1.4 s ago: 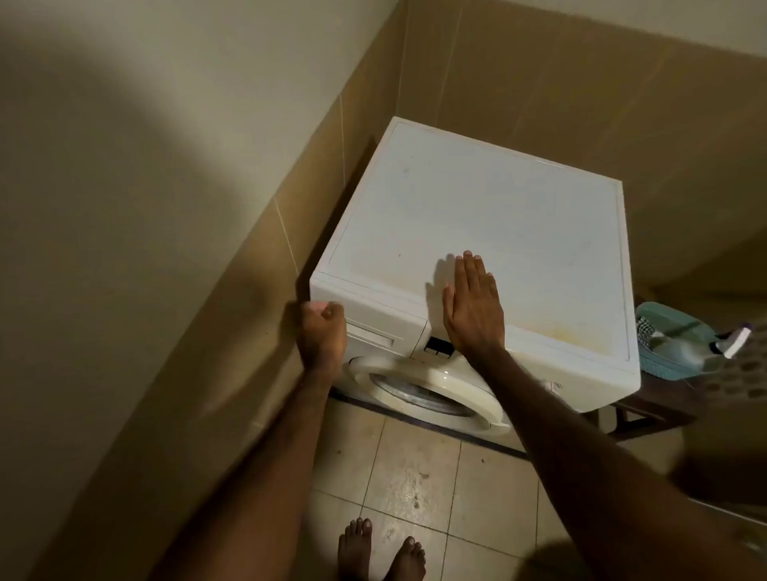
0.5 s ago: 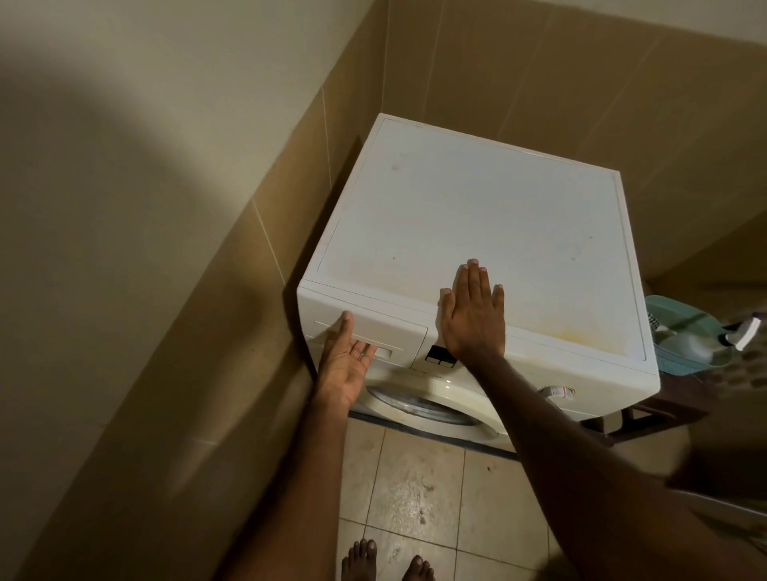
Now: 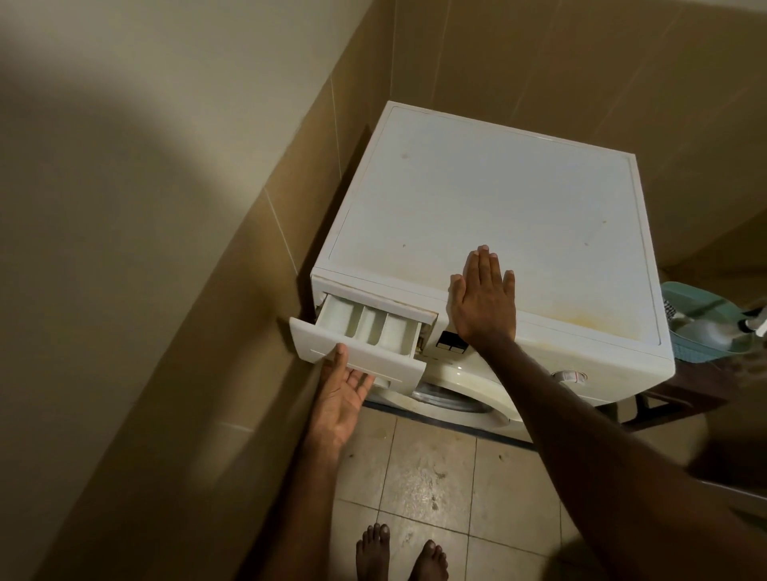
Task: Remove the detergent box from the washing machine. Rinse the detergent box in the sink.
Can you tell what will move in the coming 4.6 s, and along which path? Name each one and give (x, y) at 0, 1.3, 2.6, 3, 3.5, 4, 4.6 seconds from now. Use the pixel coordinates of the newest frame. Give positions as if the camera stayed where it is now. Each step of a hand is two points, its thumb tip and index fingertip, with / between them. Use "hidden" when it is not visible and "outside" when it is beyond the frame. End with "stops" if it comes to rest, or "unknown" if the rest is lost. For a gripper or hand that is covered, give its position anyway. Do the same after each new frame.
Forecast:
white detergent drawer with blue insert: (363, 335) (357, 351) (376, 412) (536, 480) outside outside hidden
left hand: (351, 351)/(347, 345) (333, 375)/(341, 375) (347, 462)/(355, 455) (500, 530)/(485, 504) outside outside unknown
right hand: (460, 279)/(479, 255) (379, 314)/(381, 337) (464, 408)/(450, 421) (616, 562)/(584, 552) outside outside unknown

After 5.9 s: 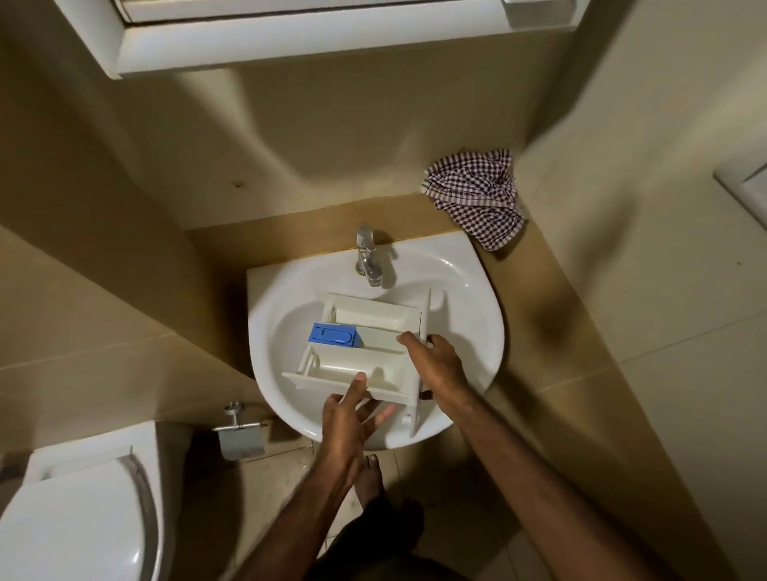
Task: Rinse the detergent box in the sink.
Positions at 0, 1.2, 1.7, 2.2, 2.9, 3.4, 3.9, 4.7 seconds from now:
white detergent drawer with blue insert: (368, 347) (382, 325) (375, 335) (369, 333) (371, 335) (369, 338) (372, 337) (374, 329)
left hand: (367, 379)/(366, 374) (357, 261)/(367, 244) (371, 247)/(380, 235) (378, 241)/(370, 230) (354, 300)/(354, 295) (377, 300)/(368, 301) (381, 293)/(371, 297) (355, 313)/(352, 298)
right hand: (401, 333)/(408, 345) (418, 300)/(417, 308) (409, 313)/(408, 313) (404, 311)/(405, 313) (403, 315)/(402, 321) (404, 314)/(406, 326) (406, 312)/(404, 317) (418, 324)/(412, 313)

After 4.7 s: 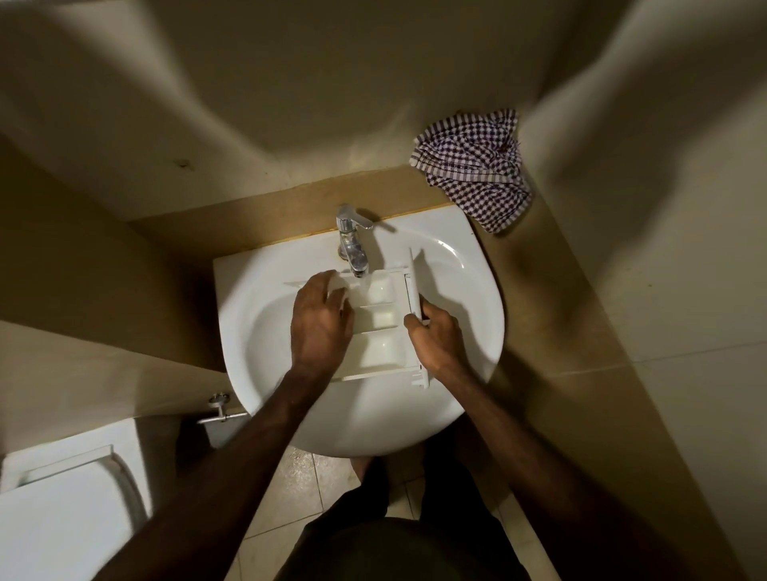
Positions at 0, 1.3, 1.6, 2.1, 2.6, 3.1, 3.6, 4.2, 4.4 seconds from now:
white detergent drawer with blue insert: (362, 325) (355, 332) (355, 331) (353, 331) (364, 331) (361, 333) (360, 333) (379, 327) (383, 326)
left hand: (339, 307)/(336, 289) (357, 312)/(343, 319) (358, 317)/(375, 305) (340, 334)/(372, 302) (355, 321)/(379, 305) (365, 314)/(358, 317) (373, 315)/(354, 321) (357, 286)/(351, 284) (373, 283)/(352, 282)
right hand: (410, 318)/(404, 304) (399, 330)/(398, 303) (398, 330)/(399, 300) (393, 333)/(396, 302) (404, 322)/(404, 307) (409, 323)/(402, 321) (407, 319)/(395, 321) (425, 303)/(435, 316) (428, 304)/(436, 317)

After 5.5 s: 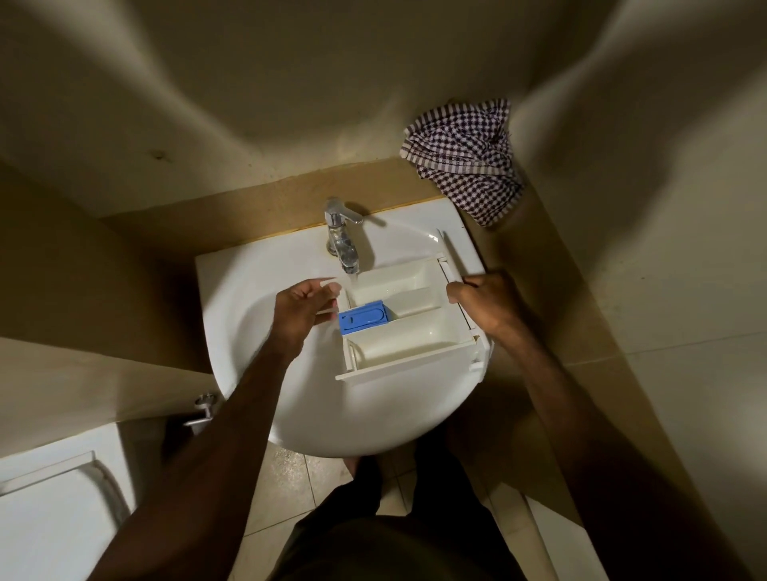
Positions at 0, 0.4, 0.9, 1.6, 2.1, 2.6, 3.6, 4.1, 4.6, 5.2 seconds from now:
white detergent drawer with blue insert: (401, 316) (406, 316) (410, 320) (399, 311) (396, 306) (382, 308) (366, 331) stops
left hand: (337, 287)/(339, 287) (338, 277)/(342, 273) (340, 283)/(346, 283) (345, 289)/(342, 287) (345, 288)/(342, 289) (319, 280)/(329, 279) (337, 286)/(336, 284) (354, 277)/(337, 271) (315, 286)/(335, 294) (312, 283)/(330, 282)
right hand: (453, 296)/(457, 308) (460, 293)/(465, 297) (452, 284)/(454, 291) (451, 301)/(444, 309) (451, 303)/(443, 309) (433, 314)/(430, 297) (418, 312)/(425, 325) (417, 316)/(419, 334) (380, 321)/(377, 287) (360, 344)/(359, 305)

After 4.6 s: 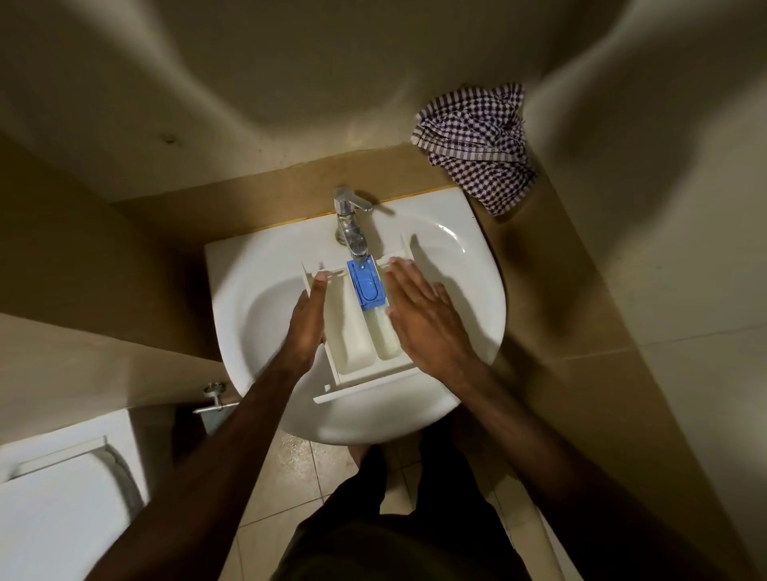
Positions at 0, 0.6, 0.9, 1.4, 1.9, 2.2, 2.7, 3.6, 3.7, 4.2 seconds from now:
left hand: (323, 273)/(343, 283) (320, 271)/(339, 271) (322, 270)/(339, 274) (320, 271)/(335, 271) stops
right hand: (388, 310)/(385, 276) (369, 333)/(367, 294) (365, 330)/(366, 290) (360, 329)/(372, 286) (366, 326)/(373, 283) (368, 314)/(372, 279) (359, 307)/(364, 266) (362, 340)/(374, 337) (360, 346)/(371, 327) (338, 337)/(362, 319)

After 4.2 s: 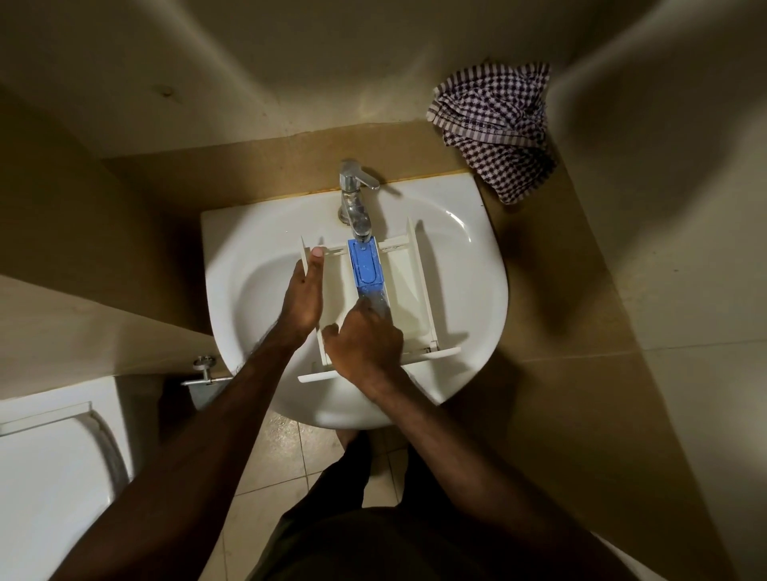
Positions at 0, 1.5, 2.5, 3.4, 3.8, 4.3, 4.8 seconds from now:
white detergent drawer with blue insert: (372, 303) (372, 304) (373, 304) (371, 304) (371, 305) (368, 308) (392, 312)
left hand: (316, 247)/(330, 255) (316, 246)/(326, 253) (315, 244)/(328, 258) (316, 245)/(332, 256) (317, 250)/(333, 259) (322, 280)/(331, 292) (357, 269)/(360, 267)
right hand: (335, 319)/(360, 302) (408, 326)/(377, 336) (336, 330)/(359, 328) (364, 346)/(370, 343) (344, 350)/(355, 349) (402, 291)/(398, 287) (438, 301)/(432, 301)

